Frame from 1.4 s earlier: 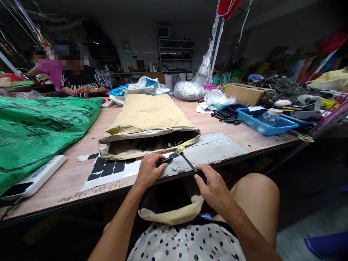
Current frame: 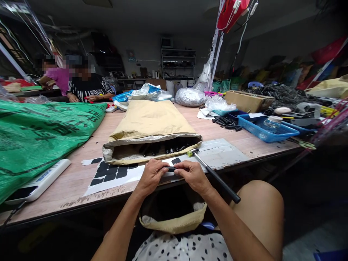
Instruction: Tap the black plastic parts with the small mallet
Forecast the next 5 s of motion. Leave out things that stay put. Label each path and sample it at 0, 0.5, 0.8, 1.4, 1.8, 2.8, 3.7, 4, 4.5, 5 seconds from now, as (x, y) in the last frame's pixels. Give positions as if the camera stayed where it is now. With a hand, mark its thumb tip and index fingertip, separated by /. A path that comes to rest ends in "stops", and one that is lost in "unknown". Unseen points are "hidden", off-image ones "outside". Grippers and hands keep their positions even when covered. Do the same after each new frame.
small mallet with black handle: (214, 175) (214, 175) (214, 175) (214, 175) (214, 173) (205, 175) (203, 177) (197, 176) stops
right hand: (175, 170)/(173, 168) (175, 174)/(173, 169) (175, 175)/(173, 169) (177, 171)/(175, 165) (209, 170)/(207, 166) (199, 174)/(193, 159) (199, 177)/(193, 164) (194, 176)/(187, 160) (196, 177)/(188, 158) (198, 176)/(189, 160)

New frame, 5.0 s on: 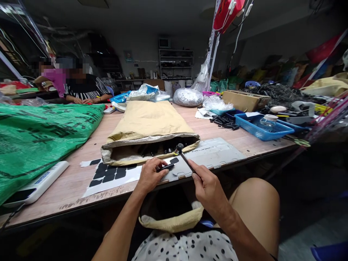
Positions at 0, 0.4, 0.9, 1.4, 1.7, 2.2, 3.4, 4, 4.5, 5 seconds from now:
small mallet with black handle: (196, 174) (199, 175) (209, 170) (219, 171) (220, 170) (219, 170) (214, 169) (186, 181) (192, 178) (225, 173)
black plastic part: (166, 167) (165, 166) (163, 165) (165, 166) (178, 201) hidden hidden hidden hidden hidden
left hand: (167, 169)/(167, 166) (167, 166)/(167, 164) (162, 160)/(162, 171) (163, 163)/(165, 172) (176, 200)/(178, 203) (154, 154)/(154, 156) (170, 169)/(169, 166) (169, 169)/(169, 168) (170, 169)/(170, 167) (167, 163)/(166, 171)
right hand: (196, 174)/(187, 159) (197, 175)/(189, 159) (209, 170)/(202, 158) (212, 166)/(207, 157) (212, 166)/(207, 157) (211, 166)/(207, 157) (210, 165)/(205, 157) (189, 181)/(178, 170) (193, 178)/(183, 167) (218, 166)/(212, 159)

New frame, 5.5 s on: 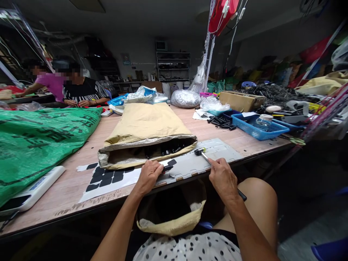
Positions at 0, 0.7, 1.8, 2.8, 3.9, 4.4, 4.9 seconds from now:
small mallet with black handle: (220, 173) (220, 173) (220, 173) (221, 174) (187, 178) (198, 176) (197, 175)
left hand: (163, 165)/(161, 177) (169, 164)/(171, 166) (164, 168)/(165, 167) (162, 168)/(165, 168) (163, 171)/(166, 168) (163, 174)/(165, 166) (162, 170)/(163, 169)
right hand: (214, 166)/(208, 159) (213, 167)/(208, 159) (213, 166)/(208, 159) (214, 167)/(208, 160) (187, 178)/(178, 167) (196, 175)/(189, 164) (197, 174)/(190, 164)

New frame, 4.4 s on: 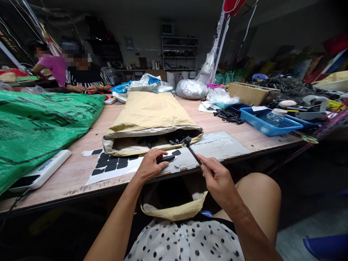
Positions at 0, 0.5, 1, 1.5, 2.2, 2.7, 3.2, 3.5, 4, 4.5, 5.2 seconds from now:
small mallet with black handle: (204, 167) (203, 166) (225, 162) (226, 163) (226, 162) (226, 163) (226, 163) (225, 163) (225, 160) (192, 171) (189, 173)
black plastic part: (166, 159) (165, 158) (167, 156) (166, 157) (178, 194) hidden hidden hidden hidden hidden hidden
black plastic part: hidden hidden hidden hidden hidden hidden (147, 146) (148, 147) (164, 156) stops
left hand: (167, 163)/(169, 155) (166, 159)/(167, 158) (165, 153)/(166, 159) (165, 153)/(162, 163) (177, 195)/(178, 198) (148, 145)/(155, 142) (146, 149)/(147, 146) (149, 149)/(148, 147) (167, 158)/(166, 155) stops
right hand: (203, 166)/(195, 155) (203, 165)/(195, 155) (220, 156)/(216, 150) (220, 156)/(215, 150) (219, 157)/(215, 149) (219, 156)/(215, 149) (219, 156)/(215, 149) (219, 156)/(215, 150) (219, 156)/(216, 150) (192, 169)/(183, 160) (189, 170)/(180, 161)

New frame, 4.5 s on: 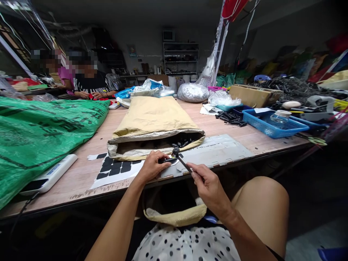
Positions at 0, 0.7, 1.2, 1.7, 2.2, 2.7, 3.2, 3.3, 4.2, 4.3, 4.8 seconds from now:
small mallet with black handle: (194, 175) (191, 177) (227, 173) stops
left hand: (170, 163)/(170, 160) (169, 163)/(170, 161) (167, 162)/(168, 157) (166, 163)/(166, 159) (165, 156)/(169, 157) (165, 156)/(169, 157) (166, 158)/(168, 165) (166, 158)/(168, 165) (167, 161)/(162, 170) stops
right hand: (194, 172)/(186, 163) (192, 174)/(182, 165) (220, 164)/(214, 157) (219, 164)/(214, 157) (219, 164)/(214, 157) (219, 164)/(214, 157) (199, 162)/(198, 152) (184, 163)/(183, 152) (167, 168)/(170, 168) (167, 169)/(169, 168) (168, 170)/(170, 164)

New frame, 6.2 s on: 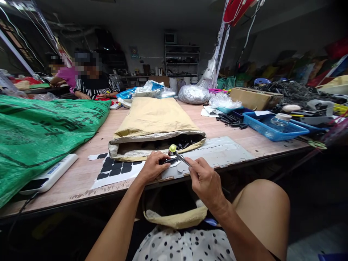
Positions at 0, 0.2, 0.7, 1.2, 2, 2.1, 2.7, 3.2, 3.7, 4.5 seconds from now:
small mallet with black handle: (195, 170) (194, 171) (198, 175) (227, 172) (224, 174) (224, 174) (225, 173) (225, 173) (220, 169) (190, 179)
black plastic part: hidden hidden hidden hidden hidden hidden (156, 147) (168, 160) (167, 162) (165, 162)
left hand: (169, 164)/(171, 160) (170, 164)/(170, 163) (170, 164)/(171, 161) (169, 163)/(171, 161) (179, 209)/(182, 206) (181, 212)/(183, 210) (153, 149)/(159, 146) (171, 163)/(170, 161) (171, 164)/(171, 161) (171, 166)/(170, 167)
right hand: (194, 168)/(184, 157) (190, 171)/(180, 160) (194, 171)/(185, 161) (218, 165)/(211, 158) (217, 166)/(210, 158) (217, 167)/(210, 158) (217, 166)/(211, 158) (217, 166)/(210, 158) (217, 164)/(211, 156) (189, 176)/(178, 166)

